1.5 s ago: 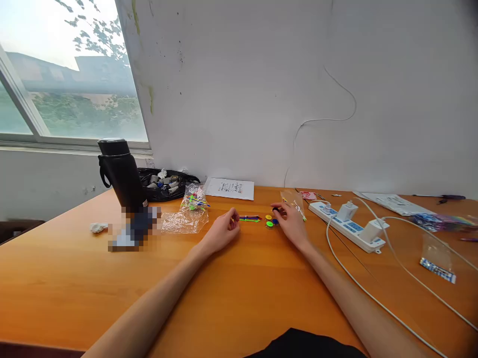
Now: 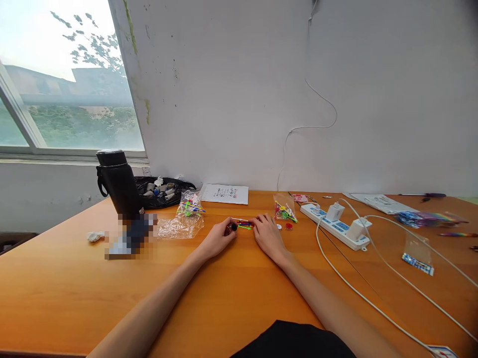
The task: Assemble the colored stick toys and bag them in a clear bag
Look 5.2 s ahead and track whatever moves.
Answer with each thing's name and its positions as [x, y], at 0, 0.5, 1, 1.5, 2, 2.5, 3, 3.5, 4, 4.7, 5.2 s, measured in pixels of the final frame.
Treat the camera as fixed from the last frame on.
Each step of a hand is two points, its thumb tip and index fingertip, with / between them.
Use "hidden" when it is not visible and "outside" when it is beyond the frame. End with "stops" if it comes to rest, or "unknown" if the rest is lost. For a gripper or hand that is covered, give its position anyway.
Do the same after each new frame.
black plastic stick: [243, 221] [243, 221] [241, 218] [240, 217] [244, 221] [233, 216] [231, 220] [232, 222] [232, 222] [233, 224] [231, 220]
left hand: [235, 232]/[238, 229] [236, 233]/[239, 229] [235, 233]/[239, 230] [235, 234]/[239, 229] [235, 232]/[238, 229] [236, 224]/[237, 219] [236, 225]/[238, 222] [239, 228]/[239, 229] [238, 224]/[240, 230] [238, 225]/[238, 227] [236, 221]/[240, 220]
right hand: [255, 224]/[249, 222] [254, 222]/[251, 224] [252, 224]/[252, 224] [252, 224]/[251, 224] [252, 222]/[250, 223] [244, 221]/[247, 222] [239, 229]/[241, 227] [241, 227]/[245, 226] [242, 229]/[243, 231] [236, 232]/[239, 235] [240, 225]/[239, 230]

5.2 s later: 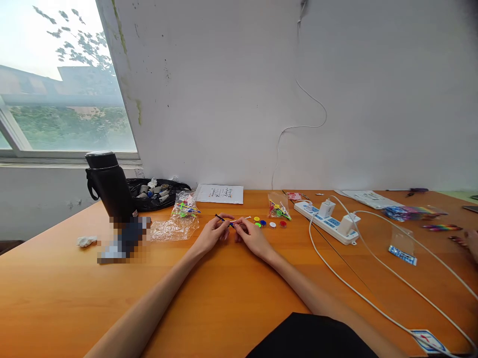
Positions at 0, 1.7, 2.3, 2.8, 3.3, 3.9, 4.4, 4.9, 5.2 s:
black plastic stick: [226, 220] [154, 254] stops
white plastic disc: [273, 225] [273, 225] [252, 226] [234, 227] [232, 228] [230, 226] [229, 219] stops
white plastic stick: [244, 218] [244, 218] [244, 218] [244, 218] [244, 218] [239, 214] [230, 215] [227, 220] [227, 221]
left hand: [231, 220]/[234, 219] [166, 254]/[159, 254] [193, 236]/[191, 238] [236, 233]/[236, 224] [236, 230]/[236, 226] [233, 227]/[234, 224] [230, 222]/[231, 217] stops
right hand: [234, 224]/[234, 229] [241, 225]/[236, 227] [268, 225]/[268, 217] [236, 233]/[233, 231] [250, 224]/[246, 223] [250, 221]/[244, 221] [236, 225]/[234, 223] [236, 225]/[236, 226] [235, 227]/[236, 227]

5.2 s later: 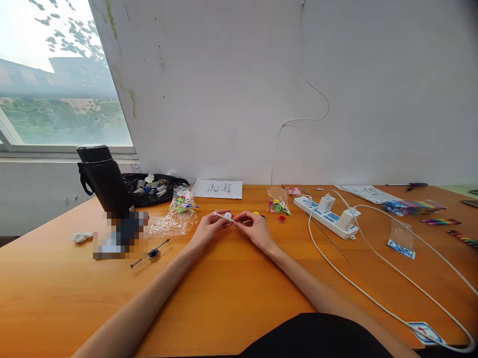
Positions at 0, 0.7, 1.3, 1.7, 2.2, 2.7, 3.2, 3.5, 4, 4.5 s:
white plastic disc: [228, 216] [227, 214] [227, 215] [226, 213] [184, 217] [171, 228] [158, 239] [150, 246] stops
white plastic stick: [226, 216] [226, 214] [227, 215] [226, 214] [185, 215] [148, 251] [151, 246] stops
blue plastic disc: [263, 218] [263, 218] [263, 218] [263, 218] [263, 218] [263, 218] [263, 218] [259, 215] [254, 210] hidden
left hand: [230, 217]/[230, 212] [228, 215]/[230, 211] [231, 218]/[231, 213] [230, 216]/[230, 209] [187, 222]/[185, 216] [155, 244]/[151, 241] [221, 219]/[219, 224] [221, 224]/[222, 227] [227, 222]/[228, 219] [226, 223]/[228, 218]
right hand: [234, 221]/[234, 221] [234, 220]/[235, 221] [232, 223]/[234, 224] [230, 227]/[230, 227] [226, 241]/[224, 240] [227, 241]/[224, 241] [241, 226]/[236, 228] [262, 214]/[258, 212] [255, 213]/[251, 212] [245, 221]/[242, 220]

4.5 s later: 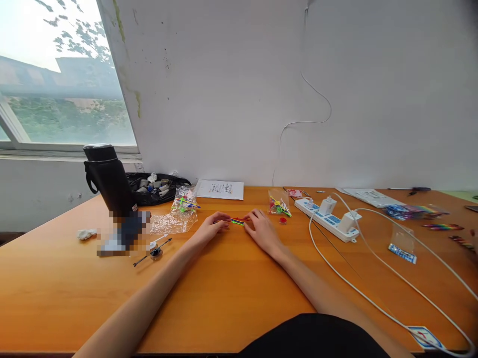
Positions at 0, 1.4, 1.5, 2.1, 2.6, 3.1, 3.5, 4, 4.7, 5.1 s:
blue plastic disc: hidden [222, 215] [223, 214] [227, 215] [226, 215] [225, 216] [225, 214] [224, 213] [184, 232] [142, 244]
blue plastic stick: hidden [236, 209] [234, 207] [226, 213] [226, 214] [226, 214] [225, 215] [225, 214] [184, 235] [140, 246]
left hand: [227, 223]/[229, 218] [222, 214]/[225, 211] [223, 215]/[226, 212] [225, 215]/[229, 216] [226, 215]/[228, 213] [226, 213]/[226, 211] [227, 214]/[227, 214] [227, 213]/[225, 213] [189, 234]/[187, 227] [148, 242]/[144, 241]
right hand: [246, 222]/[243, 221] [249, 211]/[248, 213] [247, 211]/[246, 213] [241, 215]/[240, 217] [240, 218]/[240, 219] [238, 221]/[238, 221] [238, 223]/[237, 222] [236, 225]/[235, 224] [232, 235]/[231, 236] [232, 235]/[231, 237]

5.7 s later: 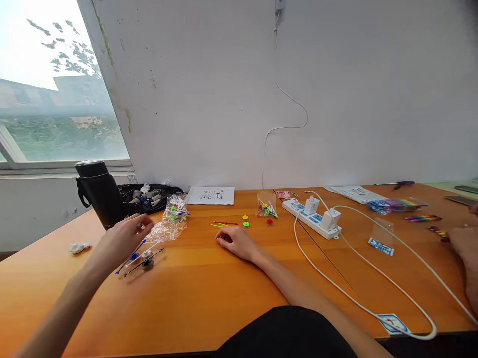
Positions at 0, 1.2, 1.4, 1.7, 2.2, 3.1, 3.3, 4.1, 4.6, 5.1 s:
green plastic disc: [246, 224] [218, 225] [208, 219] [207, 220] [205, 216] [219, 225] [218, 224] [219, 224] [221, 229] [190, 229]
green plastic stick: [222, 226] hidden hidden [219, 231] [217, 235] [217, 225] [216, 224] [216, 223] [223, 226] [193, 226]
left hand: [150, 231]/[146, 235] [219, 226]/[219, 223] [212, 220]/[210, 218] [210, 219]/[209, 218] [207, 217]/[208, 212] [218, 228]/[221, 220] [218, 229]/[221, 220] [217, 225]/[220, 222] [222, 233]/[223, 229] [194, 231]/[193, 228]
right hand: [218, 240]/[217, 242] [222, 229]/[218, 224] [224, 232]/[220, 226] [224, 232]/[224, 230] [222, 233]/[224, 234] [219, 226]/[221, 225] [220, 225]/[224, 219] [220, 226]/[218, 224] [226, 219]/[226, 216] [226, 221]/[224, 220]

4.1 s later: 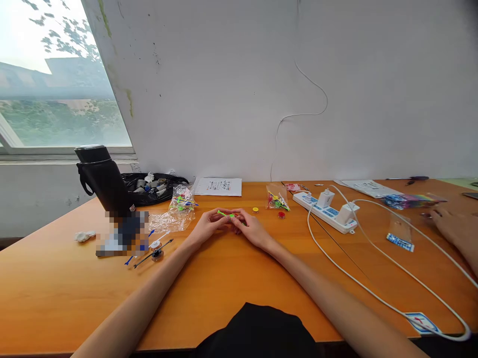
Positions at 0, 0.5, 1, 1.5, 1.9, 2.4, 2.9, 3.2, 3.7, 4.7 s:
green plastic disc: [232, 216] [233, 221] [203, 220] [165, 253] [168, 254] stops
green plastic stick: [229, 215] [236, 218] [205, 217] [166, 253] [169, 253] [165, 256] stops
yellow plastic disc: [255, 209] [255, 209] [255, 209] [255, 209] [255, 209] [246, 212] [234, 216] [227, 217] [227, 217] [222, 211]
left hand: [230, 217]/[232, 213] [235, 226]/[234, 220] [207, 222]/[205, 219] [168, 254]/[165, 252] [171, 253]/[169, 249] [224, 222]/[226, 222] [231, 221]/[232, 216] [231, 217]/[231, 217] [230, 216]/[230, 217] [224, 209]/[223, 208]
right hand: [233, 218]/[230, 216] [239, 211]/[238, 208] [238, 213]/[235, 211] [237, 218]/[232, 217] [237, 218]/[232, 219] [257, 215]/[251, 209] [237, 219]/[232, 214] [238, 221]/[231, 217] [244, 218]/[240, 219] [243, 214]/[244, 215]

